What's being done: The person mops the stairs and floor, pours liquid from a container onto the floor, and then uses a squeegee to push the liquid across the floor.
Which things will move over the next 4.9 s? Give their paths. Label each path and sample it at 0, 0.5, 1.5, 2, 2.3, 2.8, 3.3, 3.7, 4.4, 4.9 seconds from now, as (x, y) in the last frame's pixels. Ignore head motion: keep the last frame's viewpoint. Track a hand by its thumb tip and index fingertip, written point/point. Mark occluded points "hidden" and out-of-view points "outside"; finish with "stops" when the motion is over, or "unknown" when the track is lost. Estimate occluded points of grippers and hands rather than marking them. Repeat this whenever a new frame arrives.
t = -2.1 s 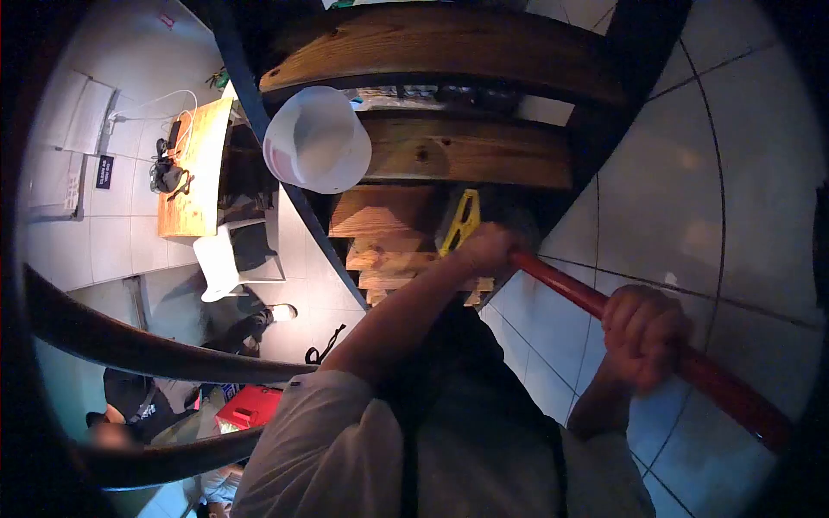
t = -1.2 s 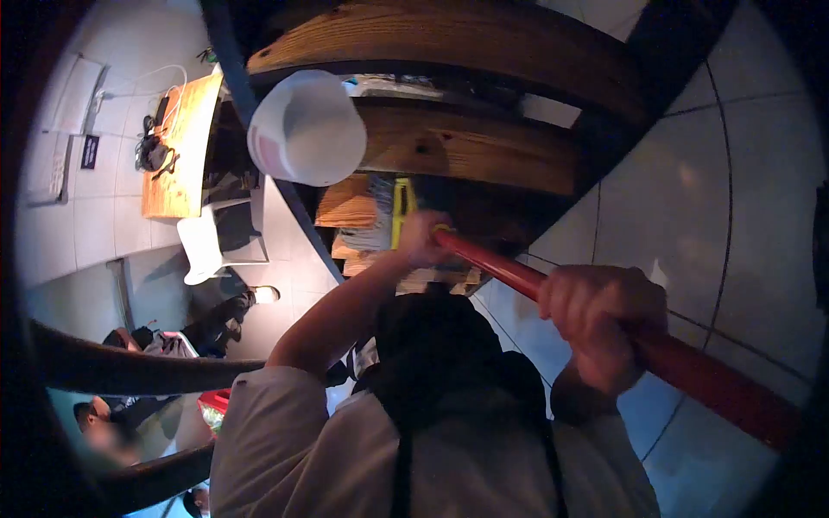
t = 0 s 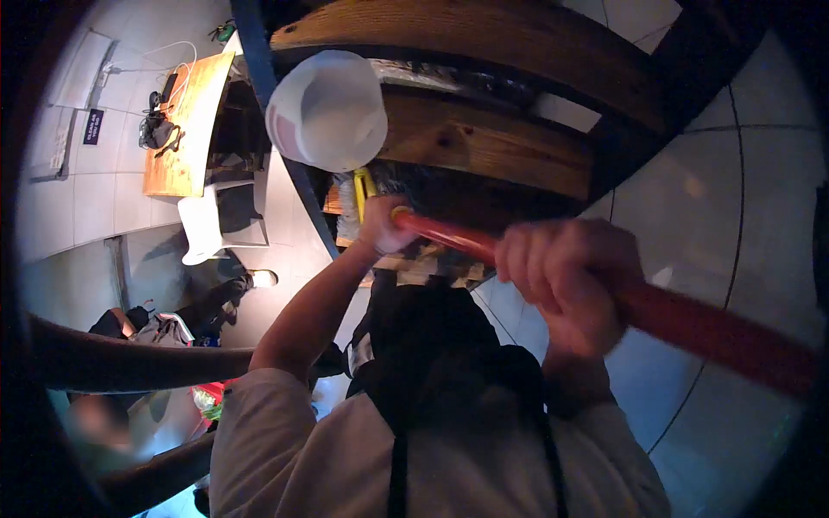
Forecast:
string mop with red handle and yellow clamp: (430, 229) (604, 262) (441, 253) (599, 262) (529, 261) (380, 228) (546, 257) (591, 270) (587, 254) (572, 250)
left hand: (421, 227)/(409, 211) (583, 272)/(581, 251) (439, 248)/(427, 227) (578, 269)/(577, 251) (513, 265)/(516, 242) (383, 230)/(375, 213) (537, 264)/(530, 240) (581, 276)/(579, 255) (335, 252)/(321, 258) (334, 182)/(270, 149)
right hand: (572, 274)/(563, 296) (714, 326)/(704, 337) (551, 371)/(553, 366) (687, 294)/(678, 296) (601, 311)/(597, 307) (394, 230)/(415, 248) (628, 288)/(626, 293) (652, 291)/(652, 302) (685, 294)/(676, 312) (692, 287)/(671, 291)

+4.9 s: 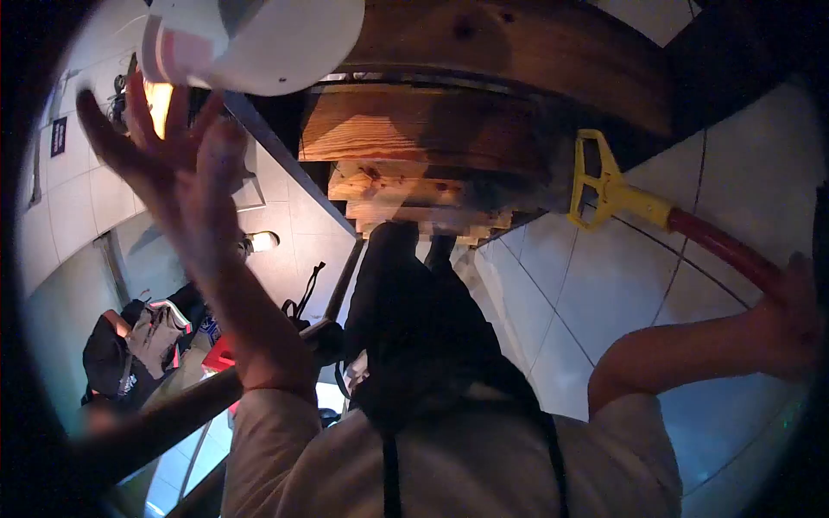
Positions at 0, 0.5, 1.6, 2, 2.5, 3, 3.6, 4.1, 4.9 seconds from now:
string mop with red handle and yellow clamp: (685, 224) (690, 272) (685, 250) (690, 251) (692, 248) (691, 249) (681, 260) (668, 273) (660, 292)
translucent white plastic container: (254, 35) (271, 101) (414, 221) (421, 223) (421, 228) (422, 232) (410, 236) (384, 236) (330, 172)
left hand: (219, 104)/(117, 86) (281, 206)/(247, 197) (413, 251)/(399, 249) (424, 246)/(408, 243) (426, 241)/(411, 237) (428, 237)/(410, 235) (412, 236)/(397, 240) (385, 233)/(369, 237) (332, 225)/(319, 225)

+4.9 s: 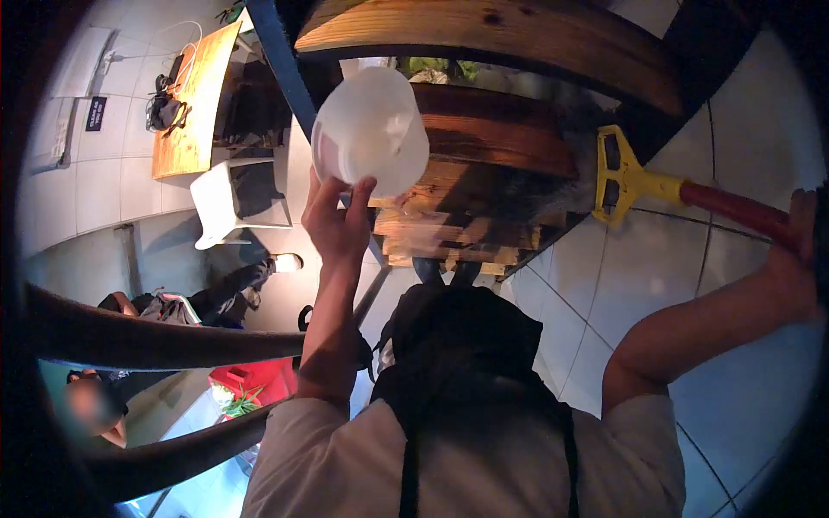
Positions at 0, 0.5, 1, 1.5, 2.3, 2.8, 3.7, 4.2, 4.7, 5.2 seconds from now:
string mop with red handle and yellow clamp: (697, 196) (681, 202) (665, 216) (613, 319) (543, 466) (549, 437) (491, 300) (398, 277) (576, 278) (512, 271)
translucent white plastic container: (370, 133) (362, 111) (363, 122) stops
left hand: (367, 182)/(354, 183) (388, 162)/(337, 140) (324, 204)/(271, 196) (475, 333)/(436, 298) (558, 405)/(562, 398) (561, 380)/(563, 378) (500, 278)/(498, 259) (405, 234)/(395, 223) (580, 252)/(573, 236) (509, 241)/(508, 221)

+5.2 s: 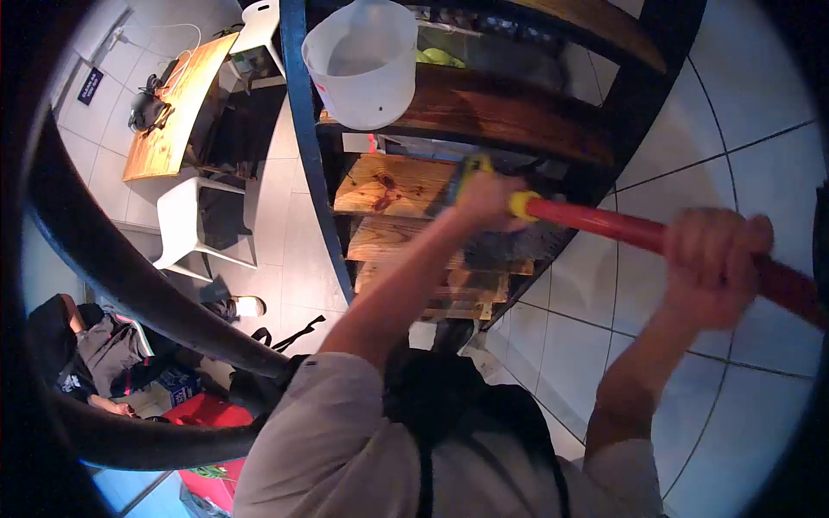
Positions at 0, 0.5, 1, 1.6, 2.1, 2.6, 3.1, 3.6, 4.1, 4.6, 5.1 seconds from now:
string mop with red handle and yellow clamp: (551, 211) (445, 182) (641, 214) (440, 223) (481, 314) (607, 391) (643, 374) (562, 318) (542, 310) (540, 305) (550, 303)
left hand: (522, 221)/(518, 196) (429, 183)/(415, 173) (619, 225)/(612, 208) (429, 225)/(418, 205) (475, 288)/(459, 273) (593, 374)/(585, 363) (621, 360)/(624, 337) (549, 313)/(551, 300) (538, 304)/(533, 292) (535, 296)/(532, 285) (540, 294)/(537, 284)
right hand: (741, 260)/(728, 270) (613, 138)/(613, 172) (762, 205)/(759, 222) (609, 294)/(610, 283) (646, 433)/(644, 422) (701, 470)/(712, 462) (734, 473)/(732, 467) (634, 353)/(628, 354) (654, 385)/(643, 384) (647, 370)/(641, 371) (667, 366)/(658, 363)

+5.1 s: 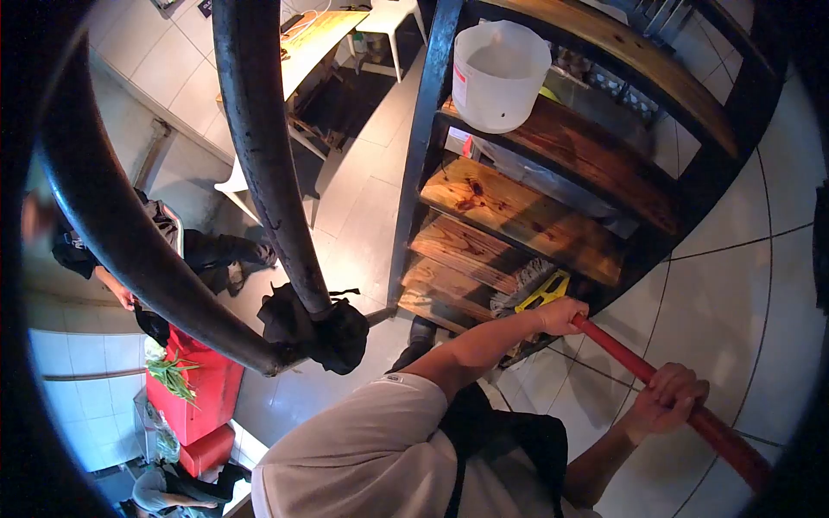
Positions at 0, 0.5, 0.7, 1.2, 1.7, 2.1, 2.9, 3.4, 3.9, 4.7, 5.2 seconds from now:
string mop with red handle and yellow clamp: (593, 332) (594, 330) (594, 330) (598, 331) (605, 332) (609, 337) (601, 331) (592, 331) (592, 331) (600, 332) (600, 334)
right hand: (689, 396)/(679, 397) (690, 391)/(683, 393) (690, 391)/(683, 391) (697, 391)/(686, 388) (693, 385)/(690, 386) (699, 389)/(693, 391) (693, 353)/(677, 364) (670, 372)/(656, 360) (685, 368)/(662, 373) (684, 359)/(668, 371) (687, 358)/(674, 371)

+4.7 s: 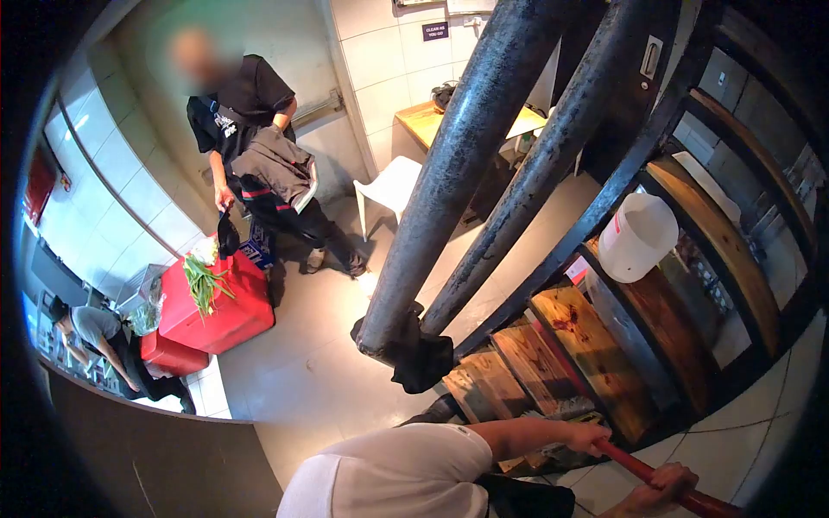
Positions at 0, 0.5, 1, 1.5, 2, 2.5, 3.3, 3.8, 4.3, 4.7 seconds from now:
right hand: (679, 475)/(663, 485) (682, 474)/(669, 483) (684, 471)/(671, 482) (688, 471)/(675, 482) (675, 470)/(676, 467) (687, 474)/(678, 473) (672, 472)/(678, 468) (685, 480)/(671, 483) (684, 481)/(667, 486) (686, 483)/(667, 489)

